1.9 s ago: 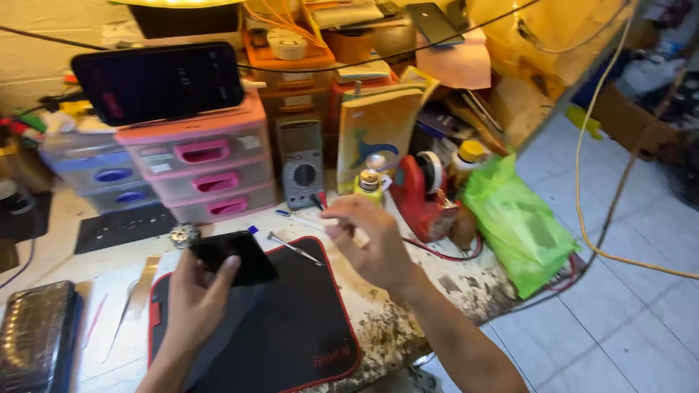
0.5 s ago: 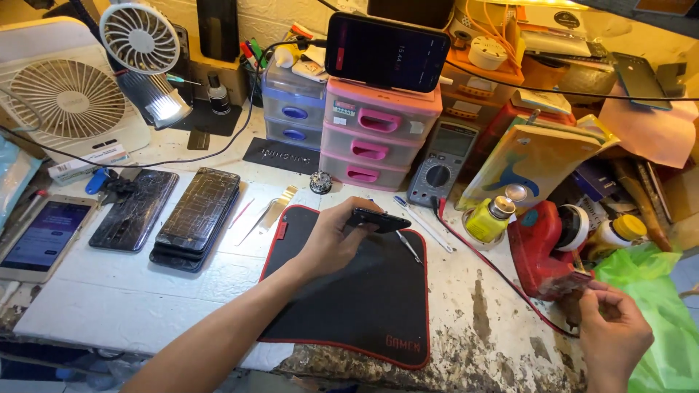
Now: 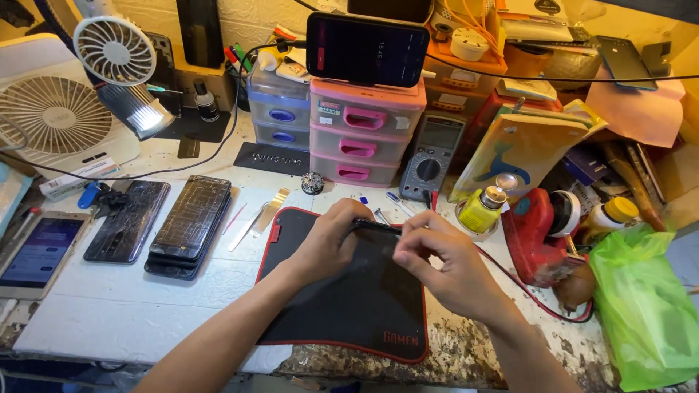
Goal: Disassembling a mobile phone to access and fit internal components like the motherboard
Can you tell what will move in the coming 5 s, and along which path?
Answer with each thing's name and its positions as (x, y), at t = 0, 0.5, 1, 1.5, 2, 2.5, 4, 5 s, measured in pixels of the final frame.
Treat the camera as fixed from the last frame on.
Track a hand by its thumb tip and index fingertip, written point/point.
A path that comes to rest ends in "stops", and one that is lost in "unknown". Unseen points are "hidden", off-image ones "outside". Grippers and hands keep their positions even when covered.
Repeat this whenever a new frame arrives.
left hand: (352, 232)/(369, 221) (345, 225)/(368, 219) (350, 225)/(370, 222) (351, 224)/(371, 222) (360, 231)/(372, 223) (362, 220)/(371, 211) stops
right hand: (396, 254)/(397, 261) (387, 229)/(387, 239) (387, 229)/(387, 240) (387, 230)/(387, 240) (388, 229)/(389, 238) (382, 222)/(384, 234) (381, 220)/(386, 229) (385, 220)/(392, 229)

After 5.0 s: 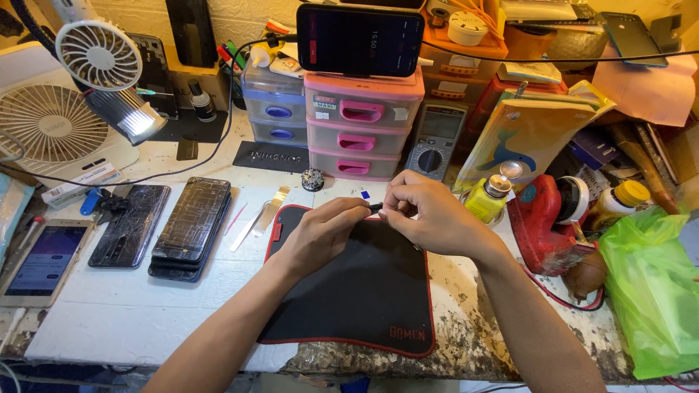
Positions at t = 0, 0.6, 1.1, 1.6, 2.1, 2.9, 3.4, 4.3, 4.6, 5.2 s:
right hand: (383, 214)/(391, 223) (376, 210)/(382, 220) (377, 210)/(381, 220) (378, 211)/(381, 221) (377, 209)/(382, 219) (376, 206)/(384, 221) (379, 211)/(388, 221) (379, 206)/(394, 217) (379, 206)/(389, 208) (373, 195)/(365, 199)

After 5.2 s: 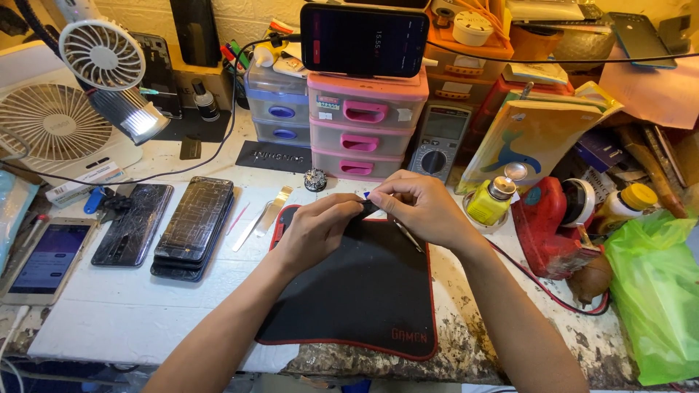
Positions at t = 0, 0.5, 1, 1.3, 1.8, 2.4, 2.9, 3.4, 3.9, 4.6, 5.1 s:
black smartphone: (365, 209) (360, 210) (353, 214) (352, 232) (355, 237) (356, 238) (363, 236) (367, 238) (364, 238) (359, 242) (358, 247)
left hand: (357, 206)/(364, 210) (347, 204)/(357, 201) (345, 200)/(347, 196) (357, 208)/(359, 197) (362, 211)/(364, 199) (364, 213)/(366, 201) (365, 216)/(368, 205) (369, 219)/(373, 205) (366, 217)/(370, 204) (366, 215)/(369, 200) (362, 212)/(365, 202)
right hand: (376, 197)/(368, 200) (376, 196)/(365, 193) (377, 194)/(362, 201) (379, 204)/(363, 211) (380, 204)/(370, 216) (378, 209)/(371, 217) (382, 206)/(378, 228) (379, 205)/(383, 228) (387, 203)/(376, 226) (391, 199)/(386, 231) (377, 204)/(374, 227)

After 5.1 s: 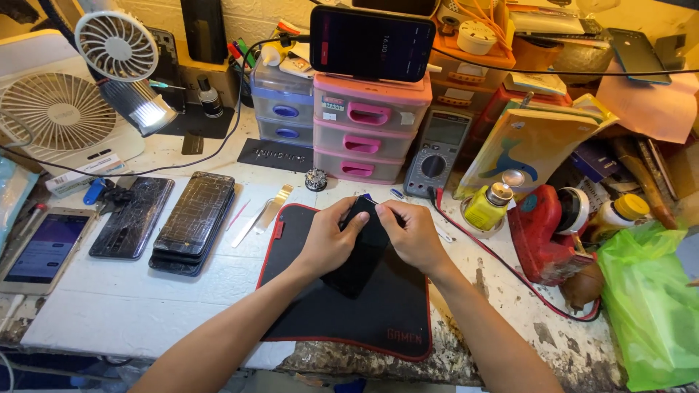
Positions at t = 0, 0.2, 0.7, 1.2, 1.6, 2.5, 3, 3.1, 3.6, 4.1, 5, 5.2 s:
black smartphone: (358, 247) (363, 245) (356, 216) (360, 208) (371, 217) (371, 213) (371, 214) (371, 213) (369, 215) stops
left hand: (364, 212)/(366, 203) (365, 210)/(367, 202) (343, 194)/(347, 183) (353, 203)/(361, 173) (367, 218)/(367, 199) (370, 221)/(373, 226) (367, 221)/(372, 226) (366, 220)/(371, 224) (357, 216)/(363, 218) (361, 217)/(366, 220) (355, 214)/(360, 216) (355, 213)/(359, 214)
right hand: (378, 205)/(375, 227) (404, 194)/(383, 229) (363, 224)/(375, 225) (371, 229)/(370, 209) (369, 217)/(364, 189) (367, 220)/(365, 192) (378, 217)/(368, 192) (379, 217)/(368, 192) (385, 219)/(364, 195) stops

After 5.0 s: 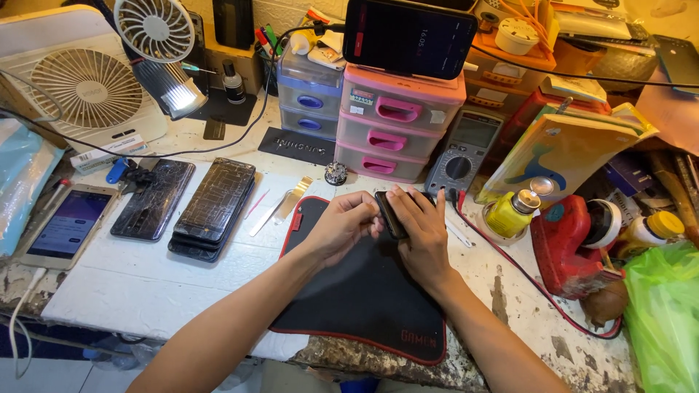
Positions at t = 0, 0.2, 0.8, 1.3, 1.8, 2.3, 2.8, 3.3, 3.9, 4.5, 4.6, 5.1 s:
black smartphone: (390, 216) (391, 217) (411, 208) (405, 221) (409, 230) (382, 254) (365, 234) (437, 178) (371, 185) (360, 210) (367, 208) (321, 188)
left hand: (376, 211)/(382, 213) (376, 210)/(381, 212) (402, 225)/(406, 231) (398, 216)/(399, 230) (377, 198)/(382, 213) (384, 202)/(380, 209) (362, 181)/(356, 195) (351, 177)/(352, 171) (376, 205)/(377, 176) (342, 221)/(359, 195) (365, 228)/(357, 189) (297, 176)/(344, 204)
right hand: (407, 218)/(388, 193) (407, 219)/(388, 194) (403, 210)/(407, 184) (395, 223)/(396, 199) (407, 214)/(413, 195) (371, 236)/(377, 234) (366, 243)/(362, 233) (434, 191)/(436, 184) (393, 219)/(383, 214) (369, 241)/(367, 245) (371, 238)/(373, 239) (361, 249)/(354, 227)

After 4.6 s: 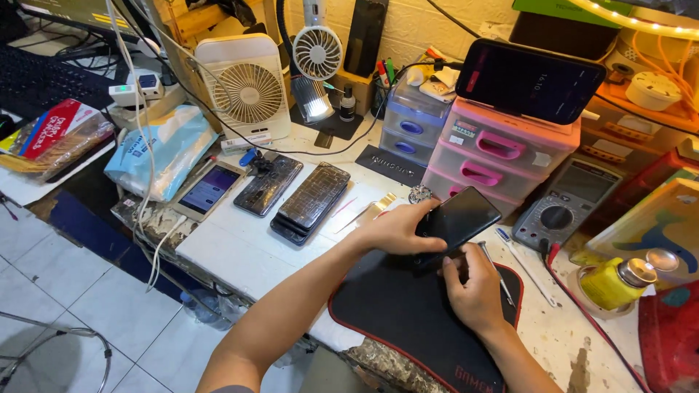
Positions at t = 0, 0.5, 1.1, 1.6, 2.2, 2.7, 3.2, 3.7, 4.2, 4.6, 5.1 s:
black smartphone: (450, 226) (415, 194) (331, 184) (276, 176) (268, 180) hidden hidden hidden hidden hidden hidden
phone with shattered screen: (313, 195) (313, 195) (313, 195) (313, 195) (323, 192) (277, 170) (277, 171) (277, 177) (269, 175) (269, 175) hidden
dark glossy smartphone: hidden hidden hidden hidden hidden (314, 198) (314, 198) (314, 198) (323, 197) (312, 186) (286, 175)
left hand: (444, 246)/(443, 209) (394, 180)/(430, 217) (334, 207)/(328, 165) (283, 195)/(274, 166) (328, 206)/(316, 183) (282, 192)/(269, 170) (280, 187)/(264, 156) (282, 201)/(261, 152) (334, 212)/(310, 180) (314, 198)/(319, 176) (290, 189)/(281, 168)
right hand: (447, 258)/(448, 260) (435, 266)/(433, 243) (430, 273)/(421, 269) (431, 274)/(421, 270) (427, 276)/(419, 271) stops

